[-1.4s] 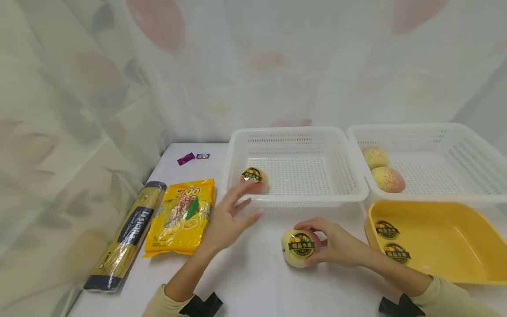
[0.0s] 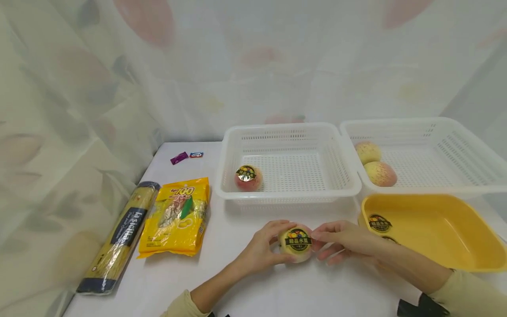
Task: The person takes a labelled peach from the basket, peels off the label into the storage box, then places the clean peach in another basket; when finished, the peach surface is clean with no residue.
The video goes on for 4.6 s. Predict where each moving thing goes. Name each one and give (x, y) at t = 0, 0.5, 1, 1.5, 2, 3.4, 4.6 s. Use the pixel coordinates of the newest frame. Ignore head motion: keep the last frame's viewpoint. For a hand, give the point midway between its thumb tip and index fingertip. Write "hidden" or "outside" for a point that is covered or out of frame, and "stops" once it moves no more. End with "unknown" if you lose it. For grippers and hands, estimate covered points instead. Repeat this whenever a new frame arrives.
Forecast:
black and gold fruit label: (298, 240) (296, 240) (324, 214) (397, 213) hidden hidden (409, 225)
left hand: (291, 243) (291, 243) (290, 244) (290, 243) (291, 243) (291, 243) (240, 192)
right hand: (307, 238) (299, 237) (329, 213) (400, 214) unknown

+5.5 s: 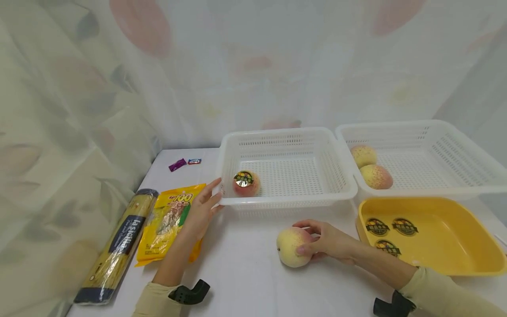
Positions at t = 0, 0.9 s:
yellow-pink peach: (295, 247) (364, 139)
right hand: (290, 239) (363, 139)

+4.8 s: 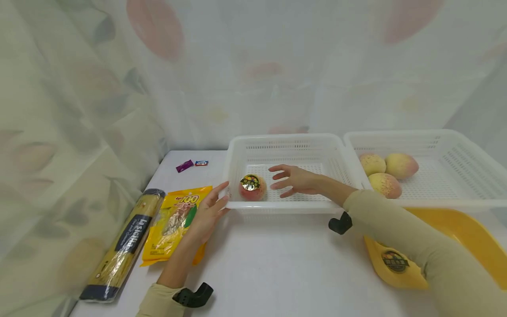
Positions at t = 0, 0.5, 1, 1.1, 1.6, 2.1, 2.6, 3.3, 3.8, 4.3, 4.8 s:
yellow-pink peach: (252, 188) (251, 186) (250, 181) (252, 174) (272, 210) (290, 252) stops
black and gold fruit label: (250, 182) (249, 183) (248, 176) (249, 169) (274, 207) (290, 250) (292, 251) (293, 251) (291, 249) stops

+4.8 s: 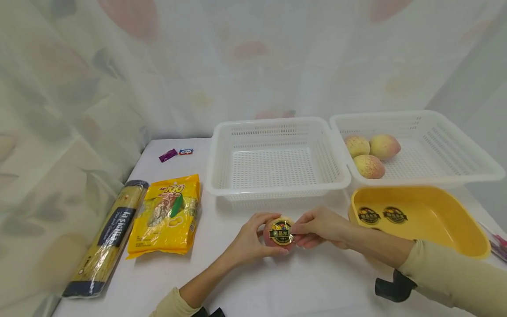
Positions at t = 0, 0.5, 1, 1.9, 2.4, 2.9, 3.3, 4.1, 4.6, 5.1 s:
yellow-pink peach: (280, 235) (281, 234) (280, 234) (281, 235) (281, 235) (282, 235) (282, 236) (283, 237) (320, 187) (401, 138)
black and gold fruit label: (281, 232) (338, 208) (405, 230) (407, 240) stops
left hand: (279, 235) (278, 234) (277, 234) (277, 234) (278, 234) (278, 234) (263, 215) (207, 177) stops
right hand: (286, 231) (346, 209) (412, 231) (408, 227) (344, 206) (279, 224) (276, 228) (276, 229) (318, 179) (399, 134)

